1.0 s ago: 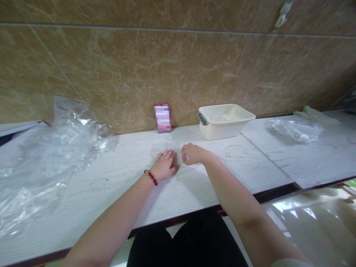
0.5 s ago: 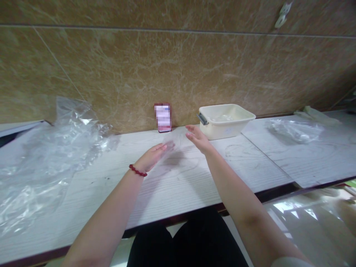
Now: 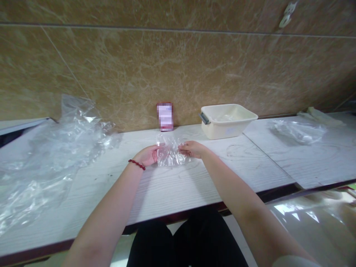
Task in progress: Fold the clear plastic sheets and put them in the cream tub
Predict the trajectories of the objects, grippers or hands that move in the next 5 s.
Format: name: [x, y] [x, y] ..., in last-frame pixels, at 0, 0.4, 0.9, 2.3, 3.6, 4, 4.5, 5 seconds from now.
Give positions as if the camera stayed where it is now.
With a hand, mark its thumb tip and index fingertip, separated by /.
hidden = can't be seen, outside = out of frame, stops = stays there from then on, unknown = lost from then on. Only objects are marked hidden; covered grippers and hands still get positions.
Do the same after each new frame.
clear plastic sheet: [172, 152] [171, 148] [170, 153] [176, 145] [175, 138] [173, 147] [173, 149] [173, 152]
left hand: [162, 148]/[166, 145] [162, 151]/[165, 147] [159, 144]/[163, 146] [171, 152]/[169, 140] [174, 150]/[167, 136] [167, 146]/[166, 136] [172, 150]/[171, 140] [172, 149]/[170, 138]
right hand: [179, 147]/[180, 148] [181, 146]/[180, 144] [183, 147]/[182, 146] [188, 131]/[186, 136] [179, 139]/[182, 140] [177, 142]/[178, 144] stops

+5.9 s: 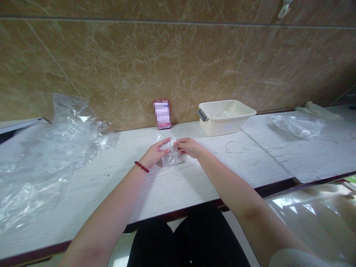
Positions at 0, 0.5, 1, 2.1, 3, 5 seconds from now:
clear plastic sheet: [171, 151] [170, 149] [199, 109] [212, 114] hidden hidden
left hand: [171, 150]/[171, 139] [173, 156]/[170, 136] [169, 148]/[162, 131] [171, 149]/[167, 135] [171, 150]/[171, 142] [77, 155]/[71, 158]
right hand: [172, 144]/[175, 146] [174, 142]/[176, 144] [204, 104]/[204, 105] [213, 116]/[215, 113] [201, 105]/[203, 106] [169, 147]/[168, 147]

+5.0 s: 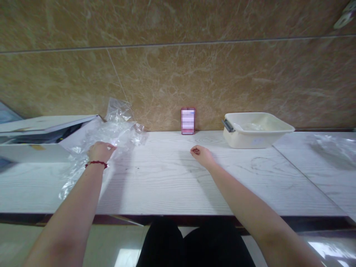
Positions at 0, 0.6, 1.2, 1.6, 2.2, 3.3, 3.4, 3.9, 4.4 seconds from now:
clear plastic sheet: [110, 148] [115, 147] [158, 154] [181, 158] [184, 136] [189, 163] stops
left hand: [119, 147]/[115, 149] [120, 129]/[117, 132] [169, 134]/[168, 139] [185, 147]/[183, 139] [173, 119]/[171, 119] [176, 169]/[179, 170] [179, 164]/[183, 164] [190, 162]/[189, 151] [165, 150]/[161, 145]
right hand: [192, 153]/[191, 152] [192, 152]/[191, 151] [188, 150]/[189, 141] [189, 140]/[191, 139] [198, 120]/[199, 120] [211, 182]/[201, 177] [204, 168]/[197, 165] [192, 155]/[192, 147] [191, 154]/[194, 144]

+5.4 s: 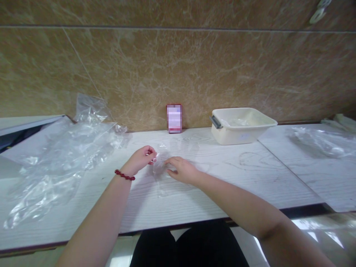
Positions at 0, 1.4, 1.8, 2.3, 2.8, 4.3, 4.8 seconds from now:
clear plastic sheet: [174, 165] [175, 165] [175, 165] [175, 165] [175, 165] [182, 160] [183, 161]
left hand: [158, 153]/[155, 155] [162, 170]/[165, 163] [161, 174]/[163, 162] [161, 175]/[162, 160] [158, 179]/[159, 157] [180, 155]/[182, 152] [184, 147]/[184, 143]
right hand: [167, 171]/[164, 165] [175, 168]/[171, 170] [178, 168]/[173, 170] [170, 188]/[165, 169] [174, 180]/[171, 165] [192, 156]/[194, 137] [192, 153]/[188, 137]

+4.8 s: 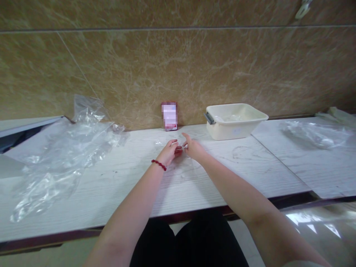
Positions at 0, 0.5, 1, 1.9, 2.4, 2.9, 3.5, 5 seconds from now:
left hand: [178, 143]/[178, 140] [181, 146]/[179, 142] [179, 149]/[180, 145] [191, 161]/[187, 151] [191, 160]/[187, 152] [188, 160]/[184, 153] [176, 153]/[172, 147] [161, 180]/[163, 180]
right hand: [187, 149]/[182, 134] [189, 152]/[180, 139] [189, 151]/[180, 142] [190, 146]/[182, 145] [190, 147]/[184, 147] [187, 150]/[184, 146] stops

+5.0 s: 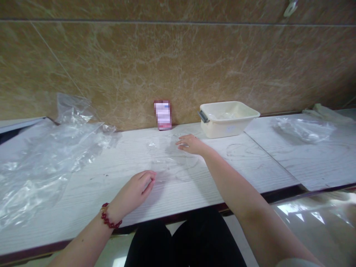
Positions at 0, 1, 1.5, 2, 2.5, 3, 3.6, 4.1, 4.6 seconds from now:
clear plastic sheet: [169, 158] [167, 142] [167, 141] [165, 143] [168, 145] [166, 145] [161, 144] [158, 145] [159, 146]
left hand: [155, 182]/[157, 181] [157, 130]/[155, 132] [153, 139]/[155, 138] [149, 138]/[152, 133] [167, 147]/[167, 141] [167, 149]/[169, 142] [159, 147]/[156, 141] unknown
right hand: [179, 147]/[176, 145] [181, 143]/[181, 144] [181, 142]/[181, 142] [179, 144]/[178, 139] [178, 144]/[177, 142] [174, 142]/[172, 139] [169, 142]/[168, 135] [168, 142]/[168, 135] unknown

